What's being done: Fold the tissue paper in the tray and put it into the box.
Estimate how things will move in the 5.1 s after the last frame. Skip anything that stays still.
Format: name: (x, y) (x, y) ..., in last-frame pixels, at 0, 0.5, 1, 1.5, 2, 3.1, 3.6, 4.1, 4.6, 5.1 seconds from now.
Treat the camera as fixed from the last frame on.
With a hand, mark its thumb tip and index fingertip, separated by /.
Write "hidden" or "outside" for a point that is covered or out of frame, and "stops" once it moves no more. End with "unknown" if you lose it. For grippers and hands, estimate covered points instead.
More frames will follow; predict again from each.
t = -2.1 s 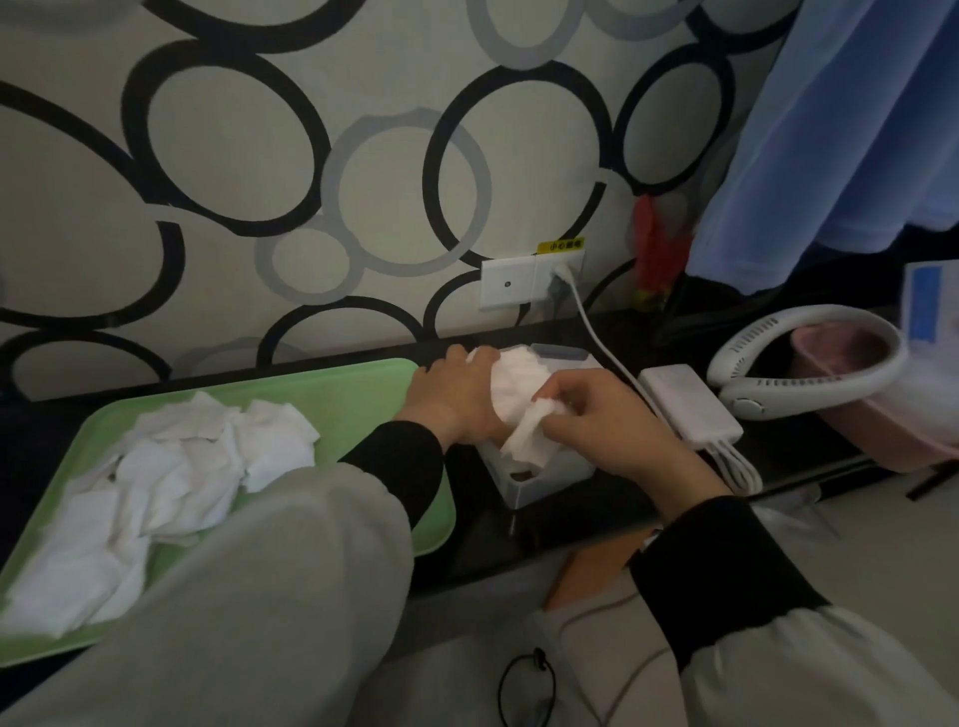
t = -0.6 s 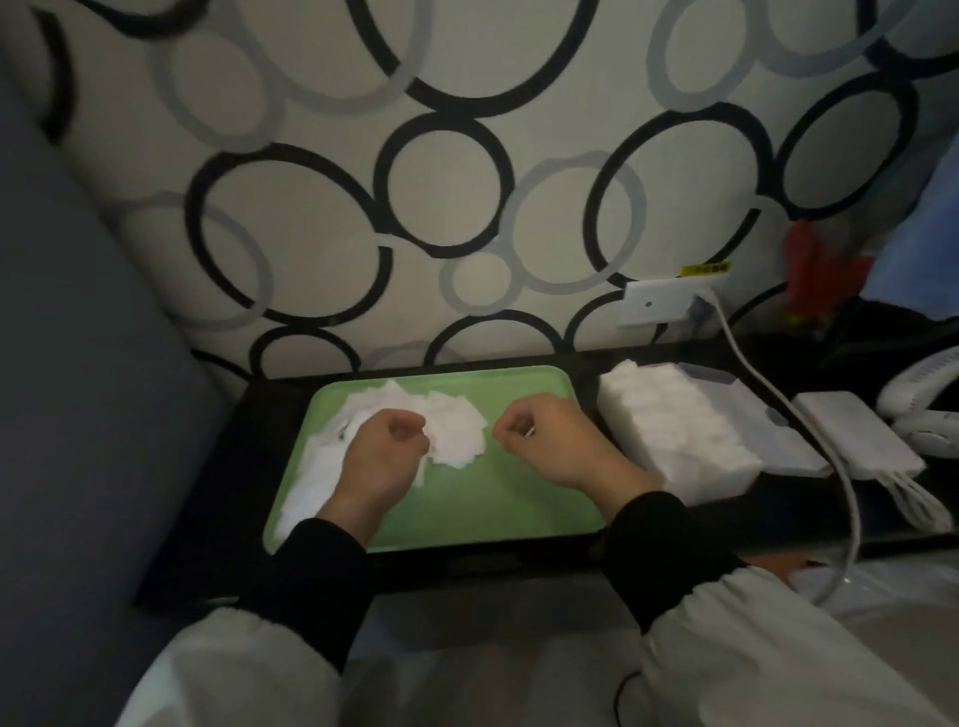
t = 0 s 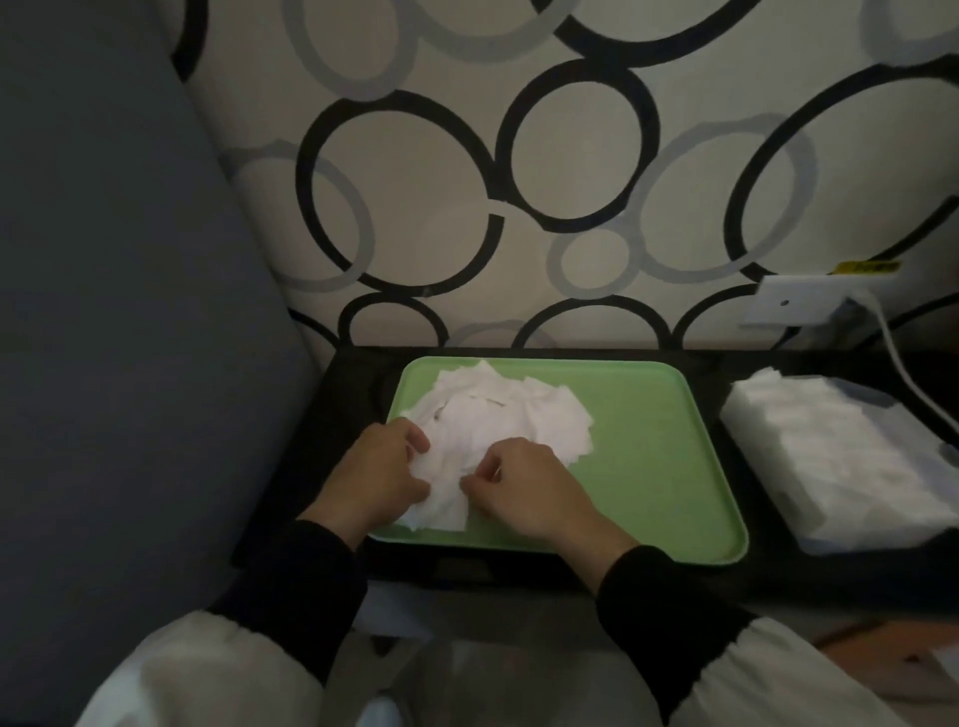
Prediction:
folded white tissue stack: hidden (432, 492) (443, 496) (441, 484) (466, 478) (493, 449) (390, 444) (369, 427) (372, 427) (411, 428)
white tissue square: hidden (489, 478) (542, 466) (555, 465) (549, 450) hidden hidden hidden hidden hidden
white tissue square: hidden hidden hidden hidden hidden hidden hidden (418, 432) (417, 434) (450, 402)
left hand: (427, 491)/(427, 451) (435, 505)/(406, 424) (438, 512)/(464, 470) (459, 499)/(454, 488) (470, 486)/(477, 452) (497, 445)/(500, 435) (384, 445)/(388, 426) (359, 425)/(365, 407) (363, 423)/(366, 405) (410, 428)/(411, 410)
right hand: (459, 479)/(481, 492) (491, 467)/(494, 449) (550, 454)/(564, 468) (561, 451)/(578, 466) (553, 438)/(559, 441) (495, 439)/(530, 451) (414, 501)/(452, 485) (450, 474)/(424, 436) (429, 453)/(416, 433) (458, 406)/(466, 383)

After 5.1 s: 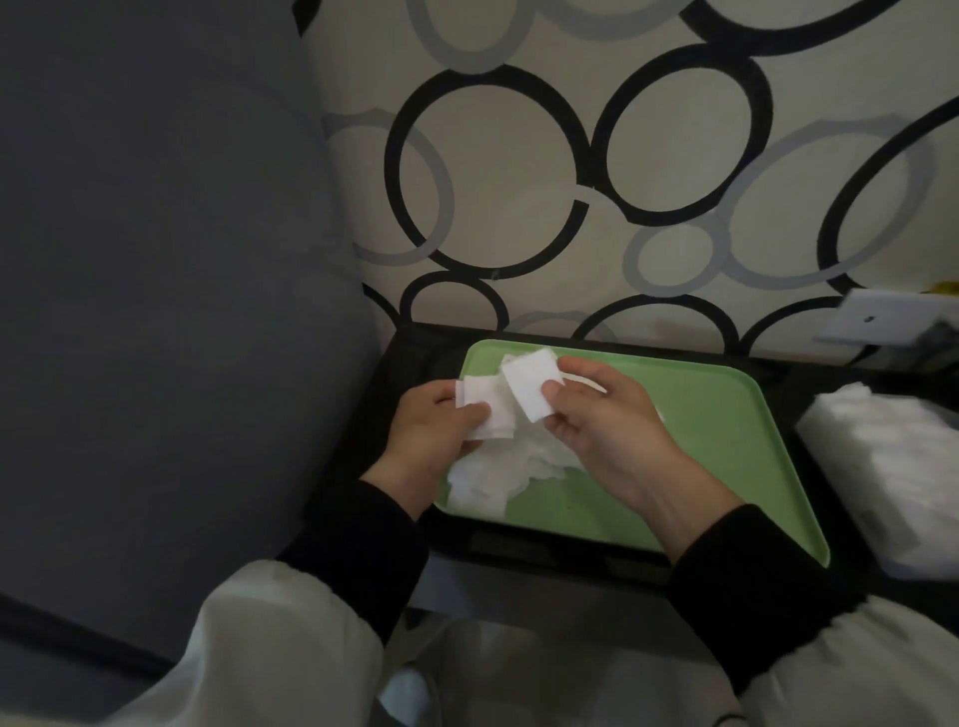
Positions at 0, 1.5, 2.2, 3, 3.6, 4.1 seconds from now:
folded white tissue stack: (485, 406) (449, 386) (470, 393) (551, 420) (547, 403) (567, 433)
left hand: (486, 406)/(486, 389) (444, 382)/(445, 367) (466, 391)/(468, 374) (532, 426)/(544, 407) (535, 404)/(531, 385) (543, 439)/(567, 428)
right hand: (543, 388)/(550, 366) (471, 458)/(490, 418) (535, 426)/(541, 412) (575, 398)/(577, 388) (572, 396)/(585, 385) (572, 412)/(584, 386)

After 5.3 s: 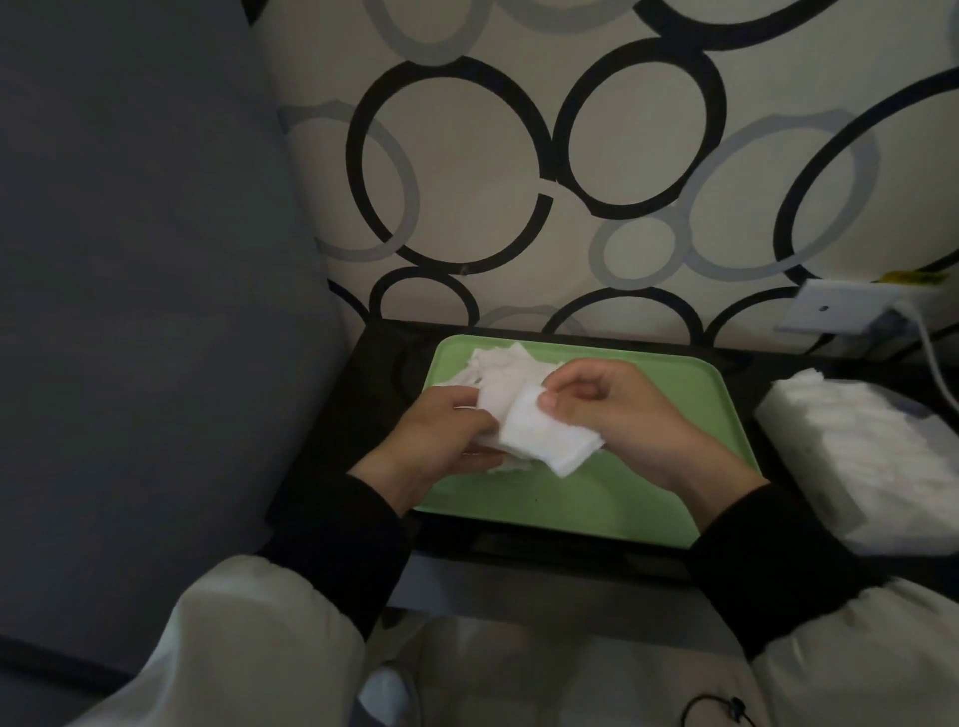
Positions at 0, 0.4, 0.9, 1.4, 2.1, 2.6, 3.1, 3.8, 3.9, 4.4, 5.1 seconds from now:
folded white tissue stack: (544, 430) (543, 432) (538, 432) (517, 419) (551, 423) (670, 435) outside outside outside (909, 476) (858, 489)
left hand: (496, 425)/(514, 412) (532, 434)/(541, 412) (532, 420)/(536, 418) (505, 407)/(510, 400) (543, 388)/(559, 402) (649, 450)/(643, 427) (852, 482)/(836, 444) (874, 515)/(838, 396) (881, 513)/(838, 418) (837, 462)/(832, 398) (867, 463)/(832, 392)
right hand: (541, 405)/(543, 399) (539, 410)/(543, 404) (529, 412)/(537, 395) (563, 401)/(565, 378) (549, 416)/(573, 403) (672, 433)/(671, 418) outside outside outside (932, 488)/(914, 462) (891, 491)/(862, 473)

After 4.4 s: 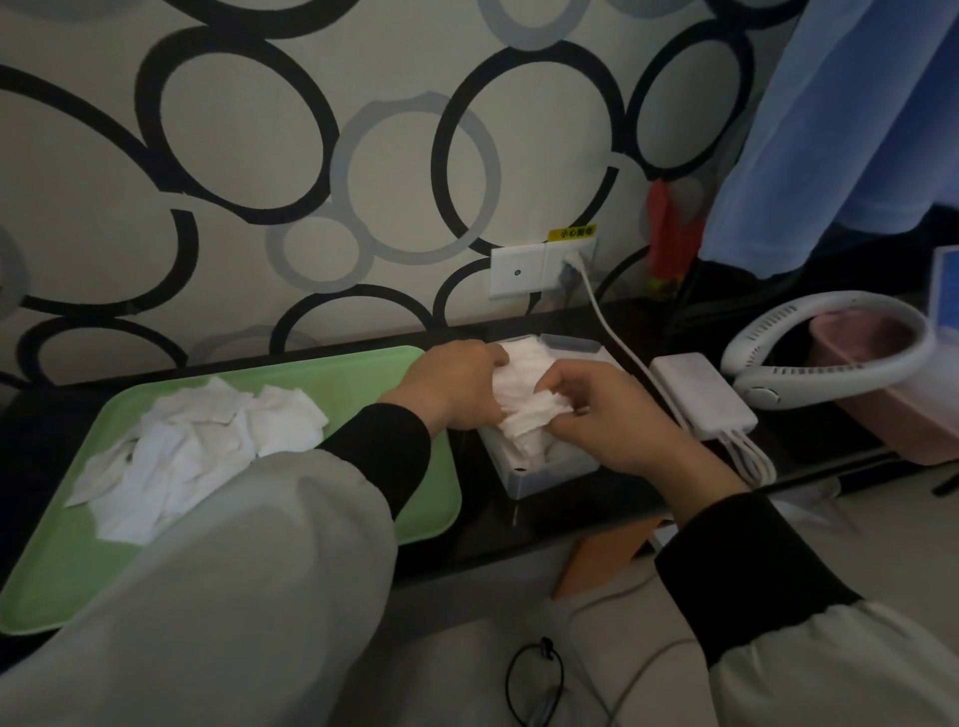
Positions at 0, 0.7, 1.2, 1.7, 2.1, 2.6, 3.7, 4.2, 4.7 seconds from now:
folded white tissue stack: (535, 417) (517, 437) (515, 444) hidden hidden hidden hidden hidden hidden
folded white tissue stack: hidden hidden hidden hidden hidden (199, 455) (258, 413) (272, 453) (252, 433)
white tissue square: hidden hidden hidden hidden hidden (291, 430) (309, 358) (319, 373) (327, 387)
left hand: (507, 417)/(504, 357) (525, 411)/(503, 352) (518, 418)/(501, 354) (378, 427)/(379, 392) (142, 491)/(138, 472) (192, 446)/(182, 430) (237, 408)/(245, 404) (254, 444)/(275, 417) (240, 423)/(239, 401)
right hand: (553, 422)/(534, 404) (535, 433)/(521, 421) (530, 443)/(511, 440) (423, 420)/(414, 429) (284, 473)/(271, 478) (295, 424)/(319, 386) (312, 355)/(302, 358) (274, 436)/(277, 431) (326, 380)/(323, 377)

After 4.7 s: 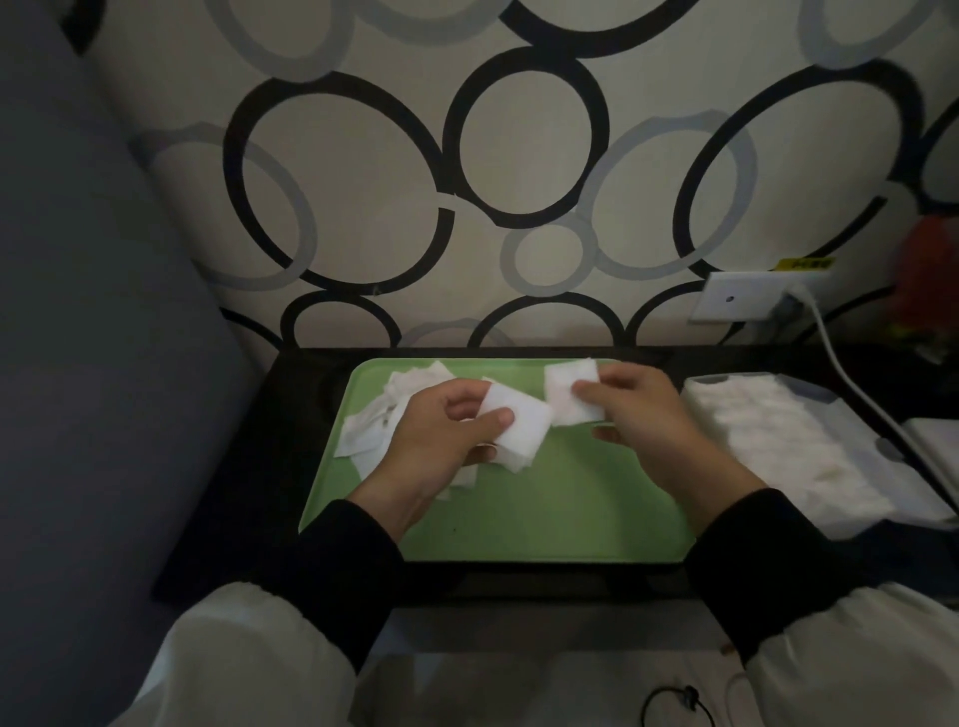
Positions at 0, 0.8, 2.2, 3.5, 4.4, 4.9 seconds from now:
folded white tissue stack: (514, 424) (519, 438) (433, 422) (477, 459) (532, 452) (520, 446)
white tissue square: hidden hidden (528, 412) (560, 442) hidden hidden
left hand: (509, 413)/(503, 393) (520, 422)/(494, 395) (436, 407)/(429, 397) (480, 446)/(466, 432) (510, 441)/(520, 436) (506, 439)/(516, 432)
right hand: (574, 385)/(573, 382) (522, 426)/(508, 423) (550, 412)/(556, 416) (550, 453)/(565, 412) (537, 433)/(530, 434) (530, 428)/(524, 426)

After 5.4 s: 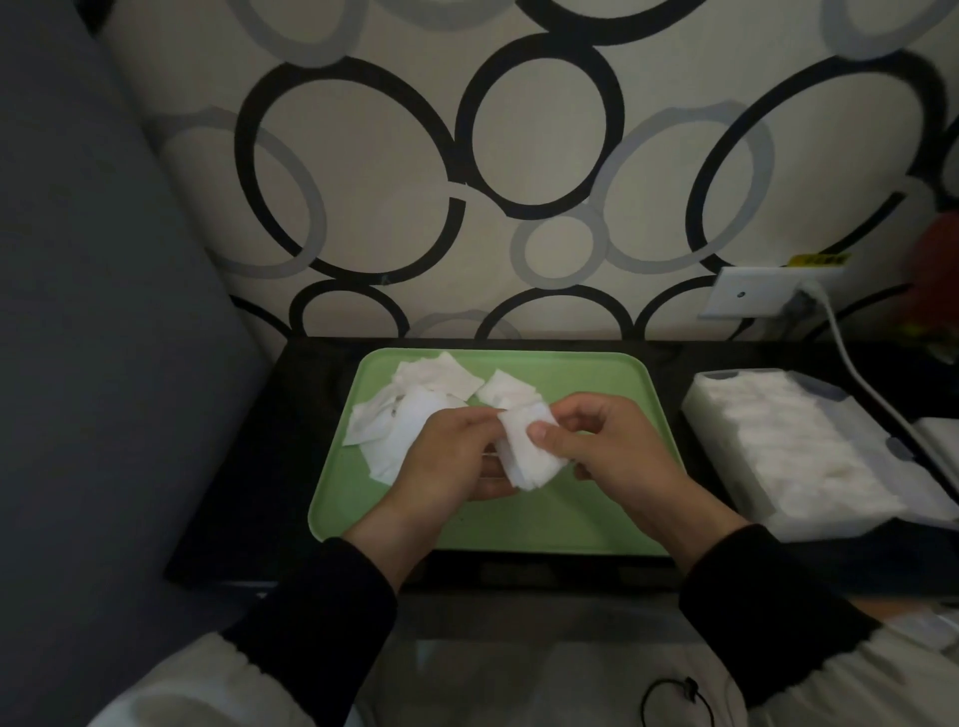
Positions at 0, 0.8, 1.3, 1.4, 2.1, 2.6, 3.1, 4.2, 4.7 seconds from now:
folded white tissue stack: (529, 445) (427, 411) (430, 408) (438, 410) (534, 430) (468, 400) (456, 406) (503, 415) (429, 376)
white tissue square: hidden (508, 431) (513, 400) (522, 396) hidden hidden hidden hidden hidden
left hand: (504, 421)/(530, 421) (427, 407)/(423, 387) (431, 405)/(415, 384) (440, 405)/(425, 388) (526, 405)/(534, 410) (465, 389)/(469, 380) (455, 393)/(454, 382) (479, 387)/(496, 392) (424, 366)/(420, 356)
right hand: (531, 430)/(536, 427) (501, 410)/(526, 414) (523, 397)/(531, 400) (534, 393)/(542, 387) (543, 430)/(550, 390) (581, 405)/(573, 407) (538, 434)/(554, 442) (507, 392)/(513, 392) (535, 371)/(538, 372)

